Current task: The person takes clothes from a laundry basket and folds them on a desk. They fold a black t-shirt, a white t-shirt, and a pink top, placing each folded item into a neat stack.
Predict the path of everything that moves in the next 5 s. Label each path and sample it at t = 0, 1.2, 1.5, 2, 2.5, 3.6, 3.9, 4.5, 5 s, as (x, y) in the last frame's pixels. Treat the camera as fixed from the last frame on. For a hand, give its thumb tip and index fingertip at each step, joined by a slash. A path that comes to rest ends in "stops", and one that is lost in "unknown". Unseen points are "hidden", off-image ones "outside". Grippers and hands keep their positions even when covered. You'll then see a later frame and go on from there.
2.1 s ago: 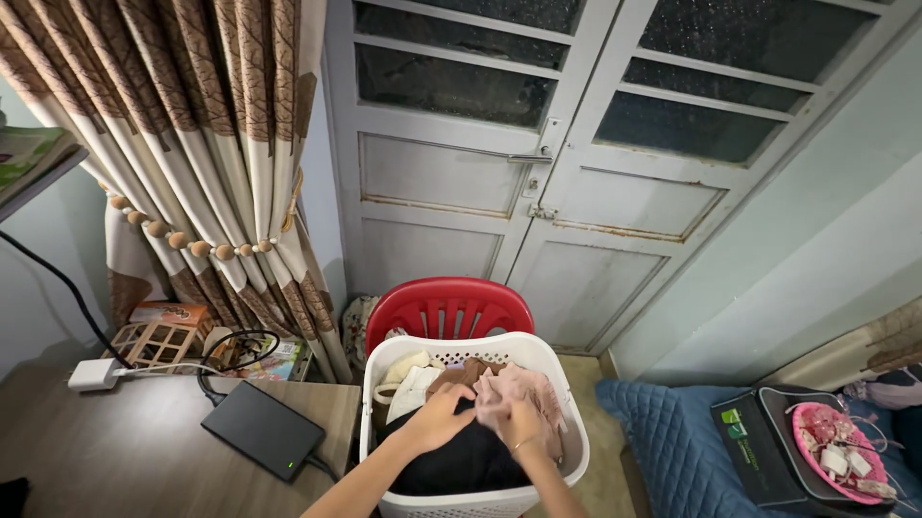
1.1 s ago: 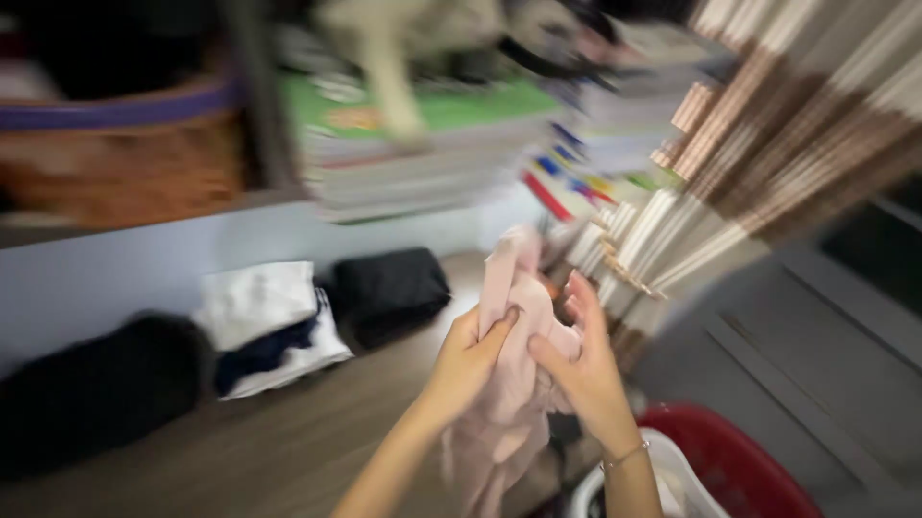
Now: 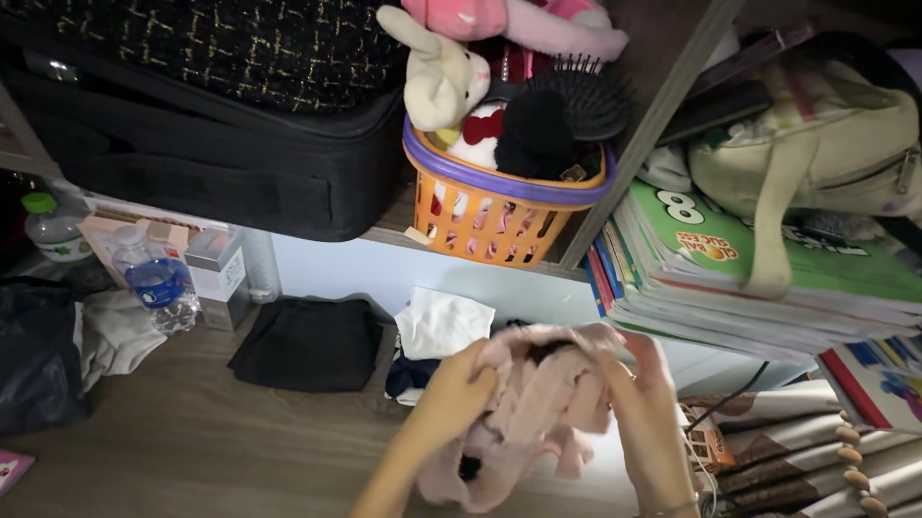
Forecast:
pink shorts: (526, 410) (467, 427) (472, 435) (433, 431) (453, 403) (517, 446) (523, 447) (506, 452) (481, 439)
left hand: (487, 374)/(493, 378) (355, 360)/(378, 374) (336, 372)/(320, 385) (334, 366)/(277, 335) (411, 328)/(405, 307) (512, 463)/(505, 428) (506, 498)/(493, 443) (494, 469)/(446, 445) (472, 410)/(428, 396)
right hand: (596, 360)/(602, 333) (589, 399)/(552, 388) (636, 441)/(608, 456) (616, 418)/(604, 415) (551, 359)/(558, 358) (569, 397)/(571, 392) (560, 397)/(569, 397) (564, 402)/(559, 394) (574, 396)/(590, 394)

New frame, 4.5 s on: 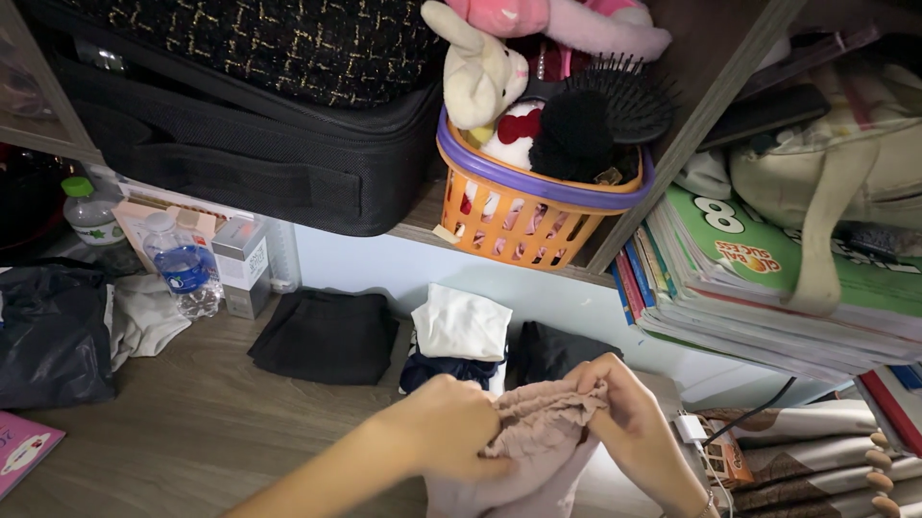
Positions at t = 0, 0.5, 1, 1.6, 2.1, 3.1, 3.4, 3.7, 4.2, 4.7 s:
pink shorts: (527, 453) (503, 438) (491, 459) (493, 440) (486, 462) (461, 479) (462, 478) (472, 471) (452, 472) (450, 473)
left hand: (515, 469)/(467, 443) (496, 409)/(453, 393) (523, 422)/(558, 381) (474, 400)/(449, 396) (401, 429)/(382, 406) (390, 436)/(404, 447) (388, 457)/(394, 462) (426, 451)/(422, 438) (455, 451)/(421, 458) (455, 461)/(418, 439)
right hand: (587, 406)/(583, 398) (597, 400)/(613, 399) (532, 439)/(549, 387) (579, 395)/(565, 392) (568, 453)/(573, 461) (542, 474)/(540, 463) (546, 472)/(545, 463) (539, 452)/(546, 443) (478, 454)/(491, 440) (485, 469)/(508, 430)

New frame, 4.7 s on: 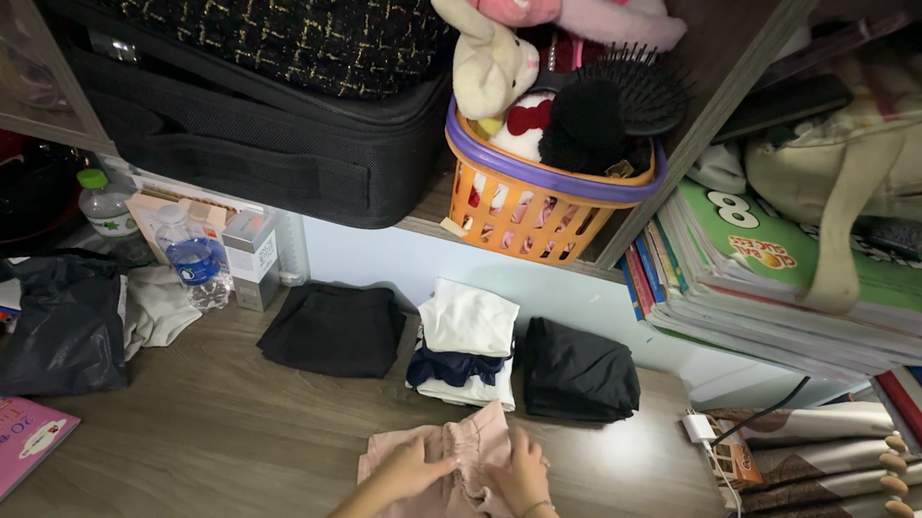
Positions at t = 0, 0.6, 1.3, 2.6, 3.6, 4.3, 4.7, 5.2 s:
pink shorts: (454, 472) (455, 482) (450, 491) (469, 486) (450, 466) (328, 335) (336, 285) (328, 297)
left hand: (458, 461)/(422, 437) (465, 485)/(435, 442) (451, 498)/(466, 447) (441, 418)/(427, 425) (428, 451)/(422, 449) (301, 325)/(296, 324) (295, 274)/(285, 259) (317, 317)/(318, 285)
right hand: (489, 468)/(513, 430) (510, 476)/(512, 426) (512, 507)/(507, 491) (516, 481)/(530, 469) (501, 457)/(497, 444) (384, 333)/(392, 337) (389, 300)/(400, 305) (380, 325)/(384, 323)

